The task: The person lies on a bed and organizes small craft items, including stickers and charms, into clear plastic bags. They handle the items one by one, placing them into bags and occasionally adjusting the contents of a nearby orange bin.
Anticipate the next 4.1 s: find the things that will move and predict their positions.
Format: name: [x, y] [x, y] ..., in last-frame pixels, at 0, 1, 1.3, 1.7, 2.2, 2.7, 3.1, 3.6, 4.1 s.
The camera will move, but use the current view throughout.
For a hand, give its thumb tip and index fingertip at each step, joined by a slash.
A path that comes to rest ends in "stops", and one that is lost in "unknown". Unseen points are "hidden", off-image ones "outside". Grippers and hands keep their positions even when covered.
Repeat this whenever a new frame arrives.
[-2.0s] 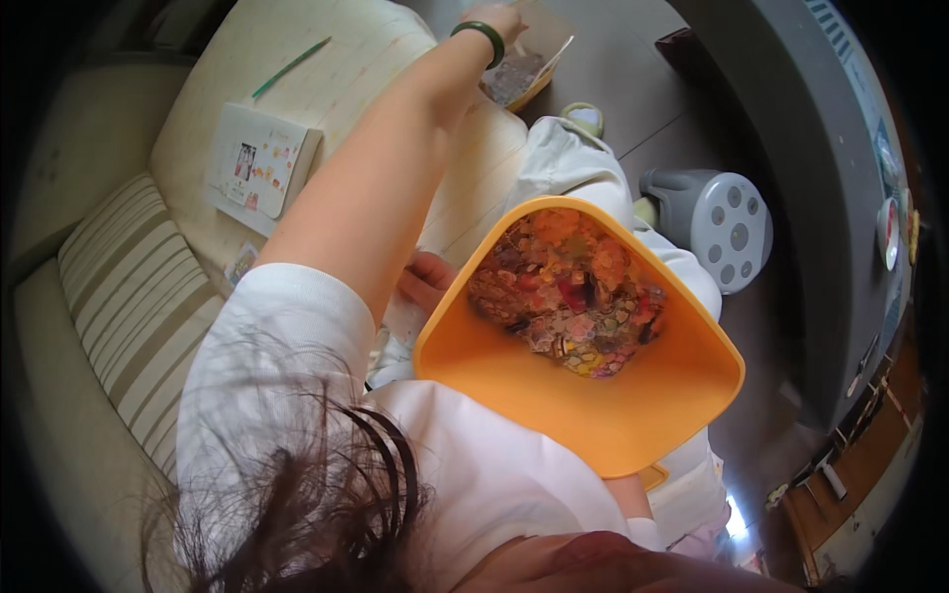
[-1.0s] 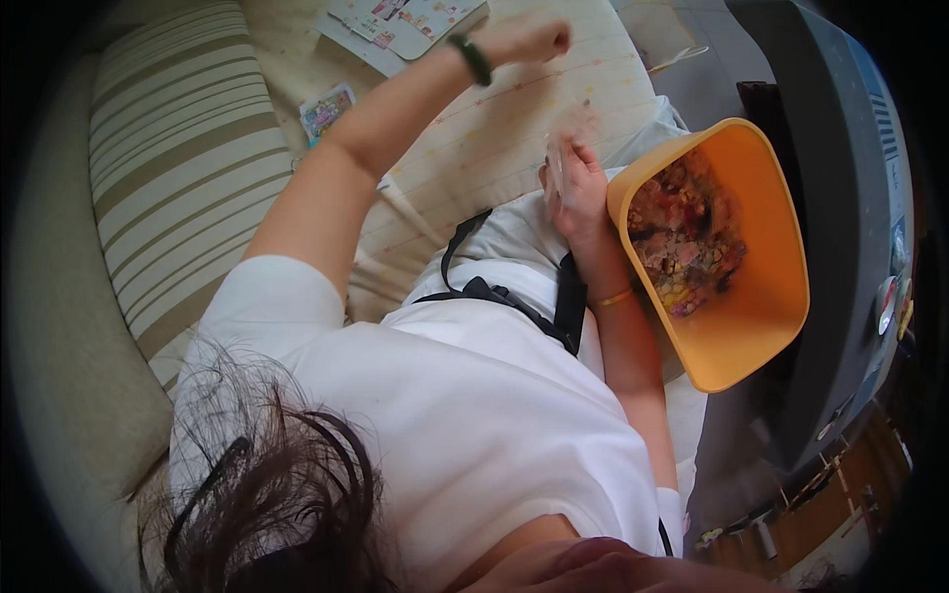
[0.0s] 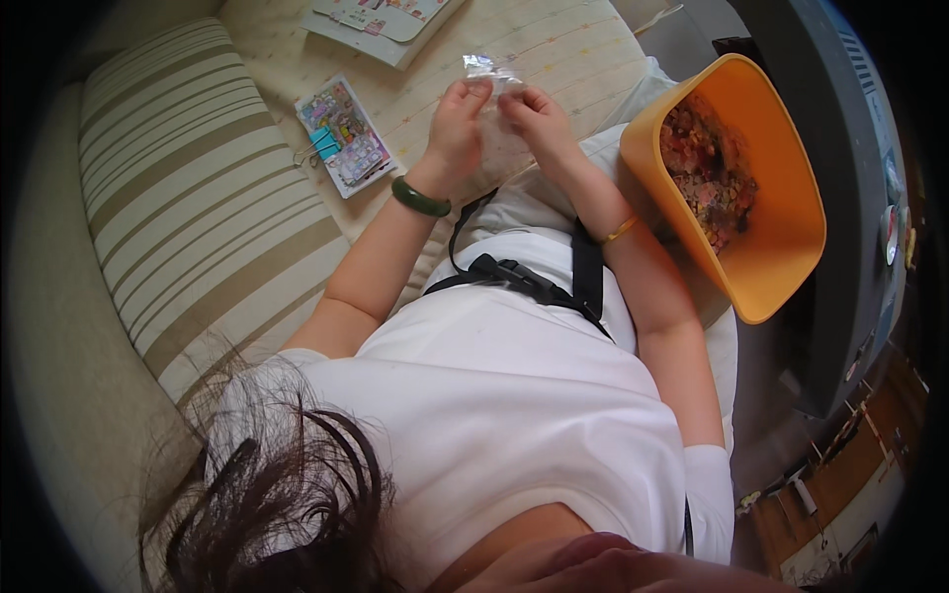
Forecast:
bunch of small clear plastic bags: [494, 107] [537, 90] [505, 111] [513, 100] [493, 95] [481, 96] [497, 114] [489, 124] [484, 127]
sticker stack with teal binder clip: [344, 135] [344, 135] [344, 135] [344, 135] [344, 135] [344, 135] [344, 135] [349, 136] [389, 129]
left hand: [485, 83]/[488, 78] [485, 97]/[484, 90] [481, 95]/[486, 90] [502, 96]/[494, 69] [470, 83]/[469, 74] [461, 76]/[461, 71] [478, 90]/[470, 78] [343, 140]/[320, 145] [362, 129]/[353, 124]
right hand: [506, 99]/[500, 96] [548, 79]/[533, 67] [518, 110]/[502, 107] [525, 97]/[521, 90] [504, 119]/[520, 84] [503, 106]/[514, 68] [507, 95]/[507, 103] [491, 100]/[487, 107] [485, 99]/[484, 105]

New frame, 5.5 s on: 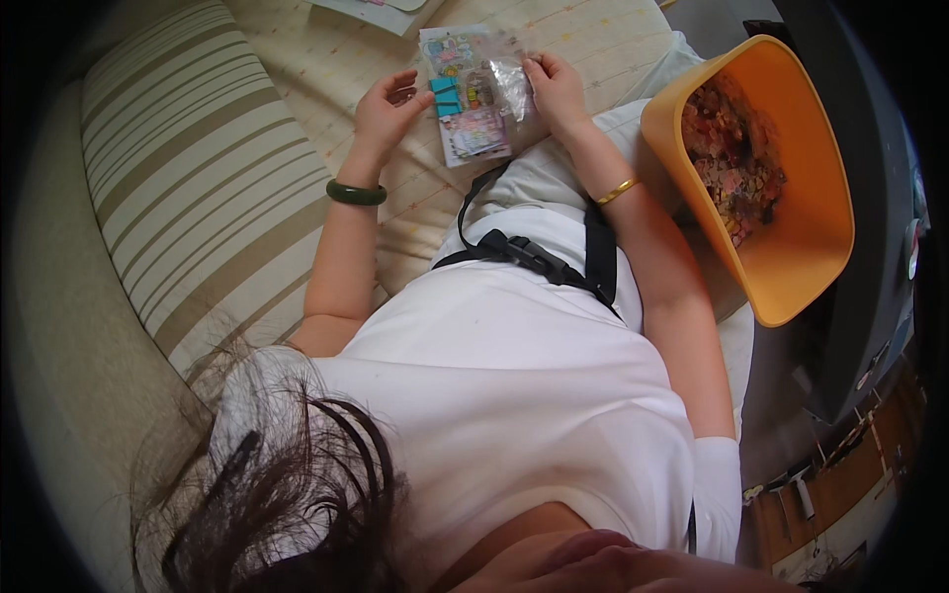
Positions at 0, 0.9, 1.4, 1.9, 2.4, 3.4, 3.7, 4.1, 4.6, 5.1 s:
bunch of small clear plastic bags: [507, 83] [541, 61] [555, 59] [563, 60] [542, 65] [527, 62] [545, 59] [543, 50] [525, 65] [536, 66]
sticker stack with teal binder clip: [466, 95] [489, 109] stops
left hand: [428, 92]/[415, 80] [508, 52]/[515, 45] [484, 34]/[489, 40] [481, 33]/[490, 36] [466, 31]/[469, 32] [473, 25]/[475, 29] [510, 37]/[508, 36] [529, 46]/[536, 43] [522, 69]/[524, 49] [526, 90]/[527, 64]
right hand: [524, 61]/[522, 62] [555, 51]/[547, 43] [575, 47]/[571, 40] [582, 44]/[576, 39] [557, 55]/[539, 48] [549, 59]/[533, 48] [561, 44]/[548, 40] [557, 52]/[570, 25] [546, 58]/[563, 30] [566, 57]/[557, 42]

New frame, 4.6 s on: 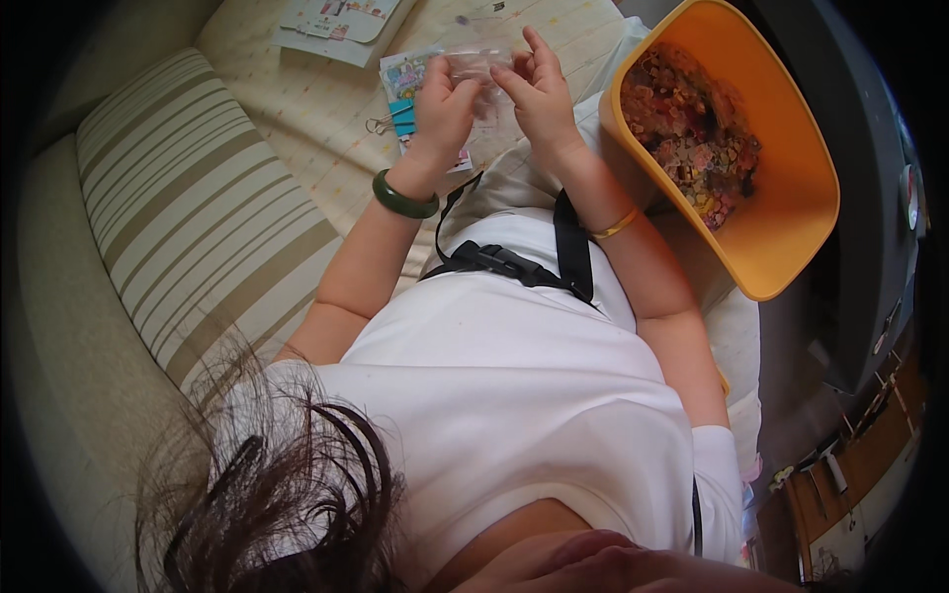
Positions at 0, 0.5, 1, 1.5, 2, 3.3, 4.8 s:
bunch of small clear plastic bags: [480, 77] [491, 77] [489, 79] [496, 82] [536, 85] [483, 82] [475, 92]
left hand: [478, 81]/[477, 62] [485, 101]/[483, 76] [484, 98]/[485, 74] [462, 77]/[466, 74] [413, 61]/[418, 43] [461, 82]/[474, 75] [419, 44]/[380, 31]
right hand: [497, 67]/[513, 36] [517, 62]/[508, 50] [496, 73]/[500, 49] [501, 74]/[498, 59] [526, 62]/[521, 56] [512, 84]/[504, 73] [488, 98]/[483, 80]

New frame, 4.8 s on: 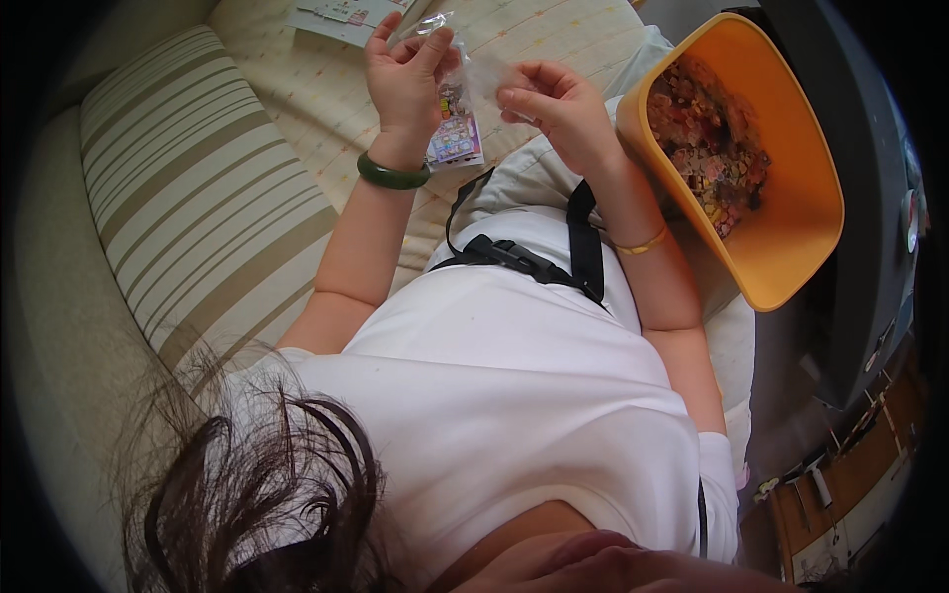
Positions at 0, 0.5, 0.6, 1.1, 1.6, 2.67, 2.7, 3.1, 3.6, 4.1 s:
bunch of small clear plastic bags: [497, 86] [506, 80] [517, 82] [518, 66] [516, 77] [524, 92] [524, 97] [521, 100] [524, 84] [537, 83]
left hand: [443, 33]/[403, 17] [473, 57]/[423, 1] [475, 57]/outside [499, 85]/[453, 11] [488, 72]/[436, 14] [466, 43]/[412, 8] [466, 43]/[413, 7] [479, 63]/outside [498, 74]/[461, 1] [518, 95]/[480, 21]
right hand: [510, 93]/[505, 75] [527, 82]/[522, 67] [531, 79]/[528, 64] [543, 71]/[533, 58] [532, 77]/[526, 60] [532, 86]/[517, 78] [529, 87]/[515, 80] [528, 90]/[516, 85] [532, 72]/[523, 65] [529, 76]/[529, 55]

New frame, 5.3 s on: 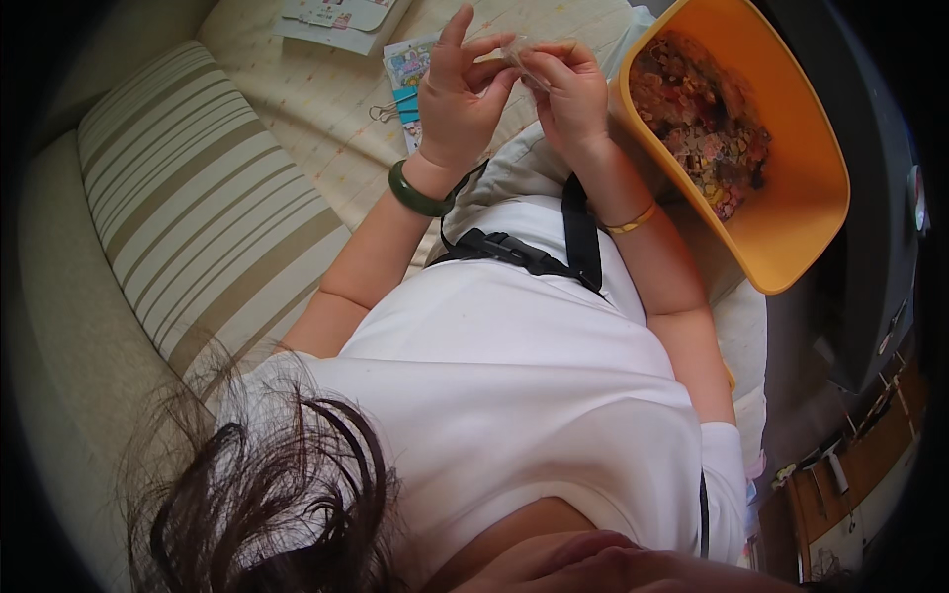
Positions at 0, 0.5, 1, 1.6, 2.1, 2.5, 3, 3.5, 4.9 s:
bunch of small clear plastic bags: [525, 64] [530, 58] [531, 52] [528, 48] [533, 63] [523, 59] [536, 54] [508, 58] [502, 58]
left hand: [523, 75]/[471, 14] [500, 50]/[497, 23] [497, 42]/[497, 21] [496, 44]/[490, 30] [511, 58]/[509, 49] [512, 58]/[470, 28] [509, 54]/[520, 37] [490, 48]/[497, 36] [503, 71]/[506, 47]
right hand: [532, 54]/[544, 51] [534, 53]/[552, 52] [536, 51]/[549, 43] [531, 56]/[542, 50] [542, 50]/[557, 47] [524, 67]/[543, 69] [531, 61]/[555, 45] [533, 57]/[530, 35] [525, 52]/[519, 45]

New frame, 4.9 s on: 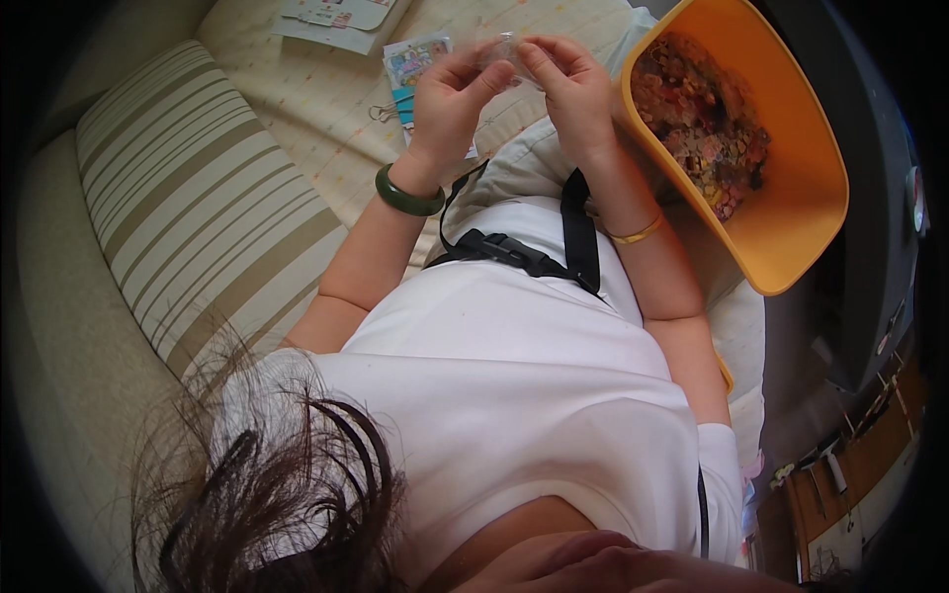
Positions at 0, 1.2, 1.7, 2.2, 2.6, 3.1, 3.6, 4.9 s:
bunch of small clear plastic bags: [501, 58] [496, 40] [492, 41] [503, 38] [496, 43] [512, 32] [467, 58] [441, 55]
left hand: [503, 71]/[506, 46] [494, 62]/[502, 40] [471, 48]/[468, 28] [480, 55]/[481, 35] [474, 51]/[469, 35] [501, 73]/[483, 41] [448, 30]/[476, 11] [476, 75]/[480, 47]
right hand: [524, 51]/[518, 45] [524, 59]/[515, 31] [509, 67]/[505, 39] [517, 57]/[516, 37] [496, 69]/[498, 45] [527, 53]/[531, 33] [493, 88]/[488, 61] [537, 81]/[525, 70]

